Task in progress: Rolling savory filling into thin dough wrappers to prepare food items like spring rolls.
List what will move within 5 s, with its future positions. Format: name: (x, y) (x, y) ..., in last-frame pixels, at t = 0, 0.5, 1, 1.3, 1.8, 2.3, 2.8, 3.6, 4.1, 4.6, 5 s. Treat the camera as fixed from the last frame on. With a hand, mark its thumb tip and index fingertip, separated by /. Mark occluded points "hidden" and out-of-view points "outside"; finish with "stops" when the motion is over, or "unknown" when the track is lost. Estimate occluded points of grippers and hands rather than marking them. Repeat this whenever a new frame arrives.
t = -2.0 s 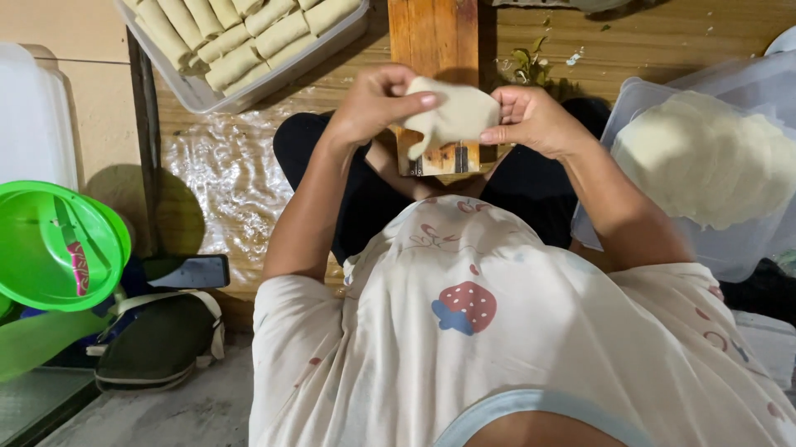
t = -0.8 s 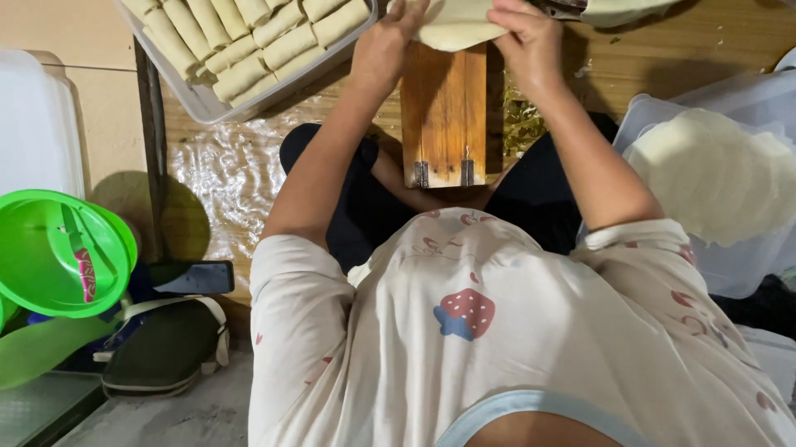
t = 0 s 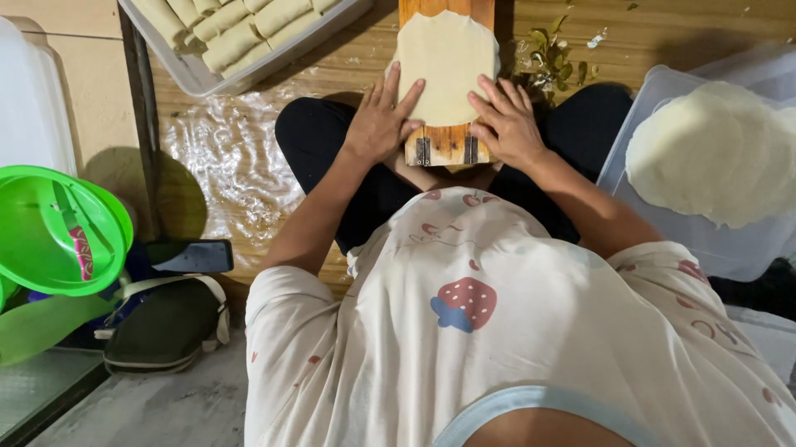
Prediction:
clump of shredded filling: hidden hidden hidden hidden outside outside (435, 97) stops
left hand: (422, 122)/(420, 81) (439, 128)/(426, 79) (441, 106)/(421, 57) (439, 105)/(420, 56) (437, 109)/(419, 60) (424, 110)/(404, 68) (424, 113)/(419, 90) (419, 111)/(412, 80) (423, 116)/(431, 87) (430, 116)/(431, 82) (428, 126)/(427, 121)
right hand: (474, 126)/(470, 96) outside outside outside outside (478, 1)/outside (443, 103)/(438, 88) (456, 106)/(445, 96) (448, 116)/(442, 87) (454, 107)/(447, 93) (456, 100)/(450, 94)

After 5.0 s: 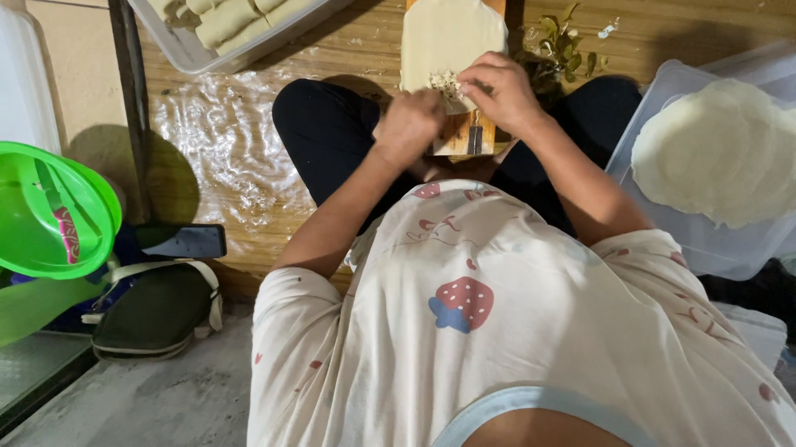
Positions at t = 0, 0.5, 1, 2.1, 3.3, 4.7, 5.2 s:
thin round dough wrapper: (453, 50) (452, 47) (452, 44) (452, 43) (440, 46) stops
left hand: (436, 116)/(434, 111) (439, 105)/(435, 96) (432, 84)/(430, 78) (468, 117)/(461, 74) (458, 109)/(452, 69) (431, 87)/(432, 74) (434, 88)/(433, 65)
right hand: (465, 90)/(460, 83) (464, 108)/(462, 102) (469, 80)/(464, 76) (485, 73)/(491, 50) (483, 131)/(490, 102) (435, 34)/(437, 10) (439, 40)/(436, 14)

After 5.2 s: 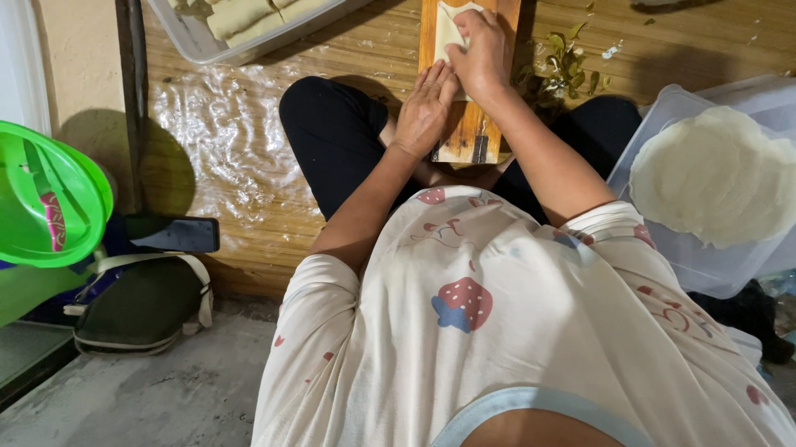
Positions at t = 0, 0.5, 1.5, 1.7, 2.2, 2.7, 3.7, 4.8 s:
thin round dough wrapper: (455, 50) (464, 49) (470, 46) (472, 47) (478, 45) (483, 38) (478, 25) (459, 65)
left hand: (450, 97)/(451, 74) (465, 102)/(457, 70) (468, 75)/(464, 59) (446, 87)/(465, 56) (459, 43)/(480, 25) (461, 49)/(462, 22) (464, 29)/(464, 9) (450, 75)/(458, 46)
right hand: (459, 49)/(458, 24) (469, 106)/(475, 82) (481, 74)/(479, 66) (483, 88)/(480, 63) (497, 44)/(490, 35) (497, 51)/(492, 33) (492, 31)/(488, 19) (460, 72)/(461, 60)

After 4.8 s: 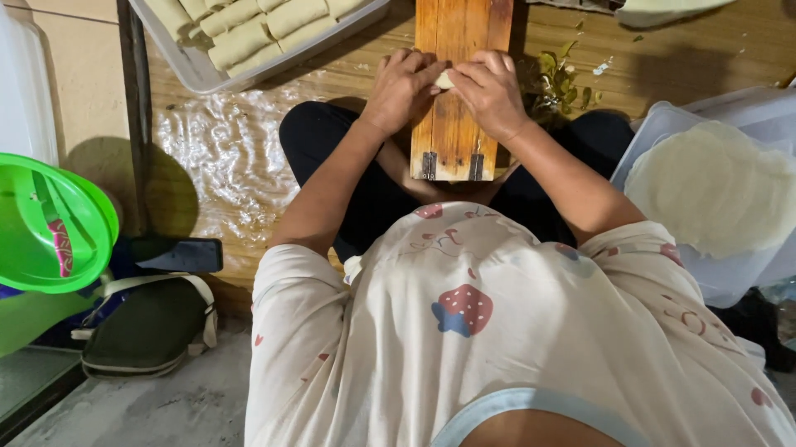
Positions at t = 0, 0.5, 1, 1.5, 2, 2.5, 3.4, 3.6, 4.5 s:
thin round dough wrapper: (446, 79) (450, 83) (434, 110) (419, 109) (410, 99) outside hidden hidden hidden
thin round dough wrapper: hidden hidden hidden hidden hidden hidden outside outside (791, 197)
left hand: (439, 88)/(445, 61) (432, 60)/(421, 51) (427, 98)/(423, 88) (405, 75)/(407, 80) (398, 91)/(389, 87) outside outside outside (709, 173)/(730, 168)
right hand: (448, 85)/(448, 74) (453, 82)/(443, 70) (436, 110)/(440, 103) (428, 125)/(413, 110) (420, 112)/(406, 96) (417, 114)/(408, 84) (574, 189)/(574, 180) (683, 195)/(682, 190) (745, 198)/(766, 192)

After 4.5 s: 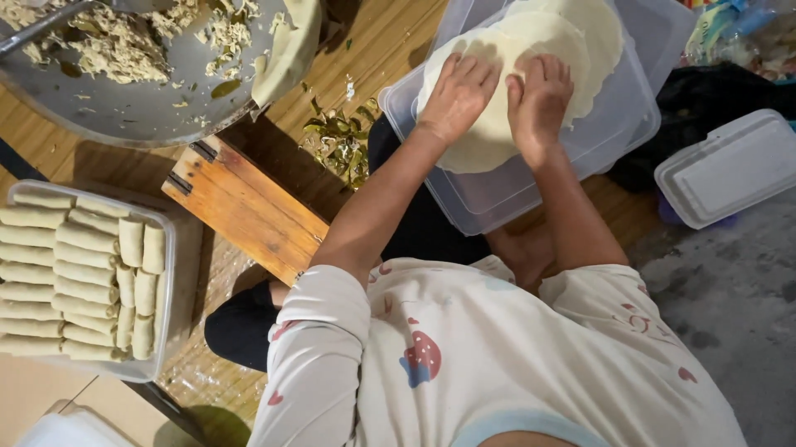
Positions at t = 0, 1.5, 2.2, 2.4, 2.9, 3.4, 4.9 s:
thin round dough wrapper: (483, 109) (461, 156) (398, 243) (377, 233) (303, 277) (257, 265) (283, 224)
left hand: (480, 82)/(487, 64) (456, 175)/(455, 172) (365, 210)/(364, 184) (381, 225)/(347, 145) (321, 229)/(321, 236) (240, 263)/(248, 253) (265, 230)/(258, 219)
right hand: (513, 83)/(516, 68) (502, 163)/(500, 160) (403, 171)/(416, 194) (343, 190)/(388, 192) (302, 183)/(306, 197) (308, 212)/(291, 202) (300, 187)/(287, 189)

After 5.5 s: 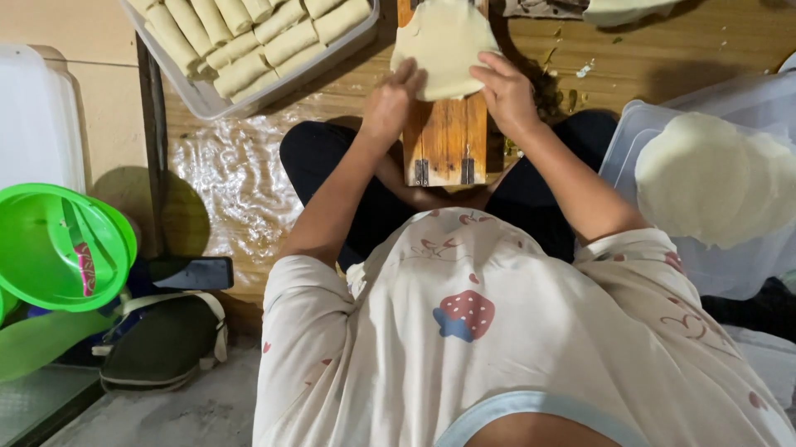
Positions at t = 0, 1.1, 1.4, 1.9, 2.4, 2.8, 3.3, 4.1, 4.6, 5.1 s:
thin round dough wrapper: (444, 50) (450, 95) stops
clump of shredded filling: hidden hidden hidden outside outside (516, 4) (433, 126) (444, 119) (452, 115) (445, 120)
left hand: (404, 85)/(419, 67) (440, 146)/(422, 110) (439, 142)/(421, 107) (441, 142)/(423, 108) (440, 144)/(421, 111) (431, 147)/(412, 115) (410, 145)/(405, 133) (430, 128)/(427, 113) (431, 122)/(434, 109) (423, 146)/(425, 105)
right hand: (483, 82)/(471, 68) outside outside outside outside (524, 9)/outside (449, 121)/(438, 107) (465, 114)/(461, 110) (473, 115)/(469, 108) (457, 135)/(460, 98)

